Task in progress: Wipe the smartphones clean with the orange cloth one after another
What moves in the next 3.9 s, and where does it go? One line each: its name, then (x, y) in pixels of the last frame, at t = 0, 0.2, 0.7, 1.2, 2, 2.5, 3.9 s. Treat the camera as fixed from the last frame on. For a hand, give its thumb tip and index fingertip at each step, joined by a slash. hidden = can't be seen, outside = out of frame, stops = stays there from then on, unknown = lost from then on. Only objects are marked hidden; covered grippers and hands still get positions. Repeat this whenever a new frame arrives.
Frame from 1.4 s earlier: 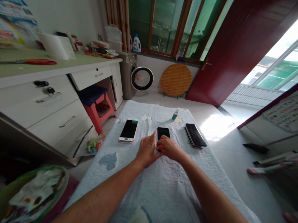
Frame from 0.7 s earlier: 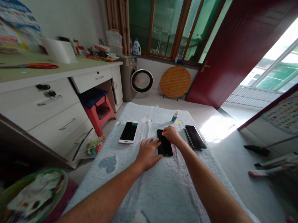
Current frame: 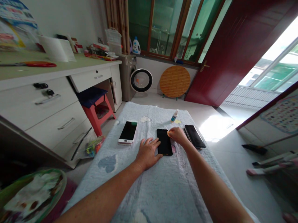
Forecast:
small orange cloth: (169, 133) (170, 140) (172, 151) (168, 135) (170, 147) (170, 141) (167, 127)
right hand: (170, 133)/(169, 134) (172, 139)/(170, 139) (174, 152)/(172, 152) (170, 135)/(169, 135) (172, 147)/(170, 147) (171, 142)/(169, 141) (169, 128)/(166, 129)

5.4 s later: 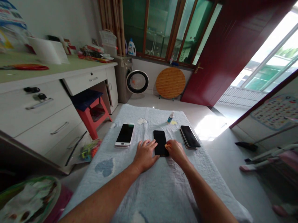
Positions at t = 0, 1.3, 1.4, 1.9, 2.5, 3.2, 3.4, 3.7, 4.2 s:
small orange cloth: (166, 146) (152, 131) (152, 132) hidden hidden hidden hidden (163, 158) (156, 156)
left hand: (159, 156)/(158, 144) (158, 156)/(157, 144) (158, 156)/(157, 144) (158, 156)/(157, 144) (158, 155)/(152, 138) (155, 157)/(157, 139) (153, 153)/(159, 145) (150, 154)/(159, 145) (155, 151)/(159, 146)
right hand: (167, 146)/(166, 146) (153, 133)/(152, 134) (152, 134)/(152, 135) (153, 137)/(152, 138) (153, 139)/(153, 142) (155, 155)/(153, 157) (156, 156)/(155, 159) (165, 156)/(163, 159) (156, 157)/(155, 158)

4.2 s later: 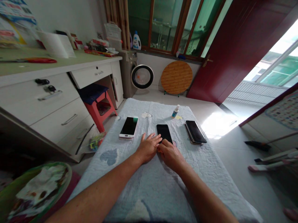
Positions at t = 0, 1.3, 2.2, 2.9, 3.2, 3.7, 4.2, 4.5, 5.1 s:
small orange cloth: (159, 149) (170, 151) (174, 151) (169, 151) (169, 151) (163, 151) (168, 143) (160, 145) (170, 144)
left hand: (159, 144)/(163, 139) (163, 150)/(163, 140) stops
right hand: (160, 150)/(158, 151) (173, 150)/(171, 152) (177, 152)/(174, 153) (171, 150)/(170, 152) (172, 150)/(170, 152) (164, 151)/(163, 153) (170, 145)/(167, 145) (163, 146)/(159, 147) (173, 145)/(170, 145)

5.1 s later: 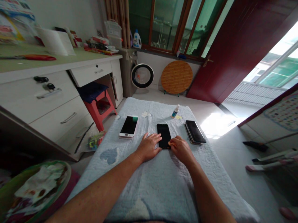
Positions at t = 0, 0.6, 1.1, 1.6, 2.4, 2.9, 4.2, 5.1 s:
small orange cloth: (169, 143) (168, 139) (165, 124) (158, 124) (164, 139) (166, 130) (172, 144) (174, 138)
right hand: (173, 145)/(169, 145) (170, 139)/(167, 139) (167, 123)/(165, 124) (160, 123)/(158, 124) (167, 140)/(163, 141) (168, 131)/(166, 130) (174, 146)/(172, 145) (172, 137)/(170, 137)

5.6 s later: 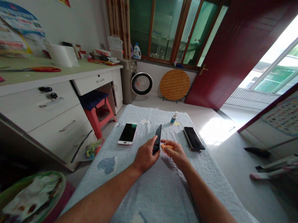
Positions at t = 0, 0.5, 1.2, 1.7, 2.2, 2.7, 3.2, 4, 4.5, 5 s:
black smartphone: (157, 139) (159, 142) (161, 145) (162, 146) (161, 145) (161, 145) (161, 145) (161, 144) (161, 142) (161, 145)
small orange cloth: (166, 147) (169, 146) (167, 147) (169, 146) (166, 145) (159, 146) (165, 145) (156, 150) (160, 149) (164, 147)
right hand: (164, 148)/(164, 147) (167, 146)/(165, 145) (166, 146)/(165, 148) (168, 146)/(167, 148) (167, 146)/(164, 146) (161, 146)/(158, 147) (166, 145)/(164, 146) (157, 151)/(155, 154) (156, 155)/(153, 157) (165, 147)/(163, 149)

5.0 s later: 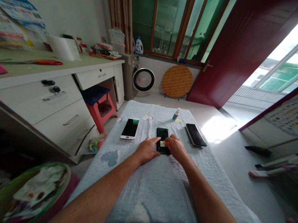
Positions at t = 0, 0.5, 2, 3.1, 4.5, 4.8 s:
small orange cloth: (165, 143) (158, 152) (159, 154) (168, 139) (165, 143) (162, 136)
left hand: (159, 154)/(161, 138) (157, 152)/(162, 141) (152, 148)/(161, 143) (159, 154)/(162, 143) stops
right hand: (167, 143)/(165, 145) (160, 151)/(157, 153) (161, 153)/(159, 155) (170, 140)/(167, 140) (167, 143)/(165, 144) (165, 136)/(162, 137)

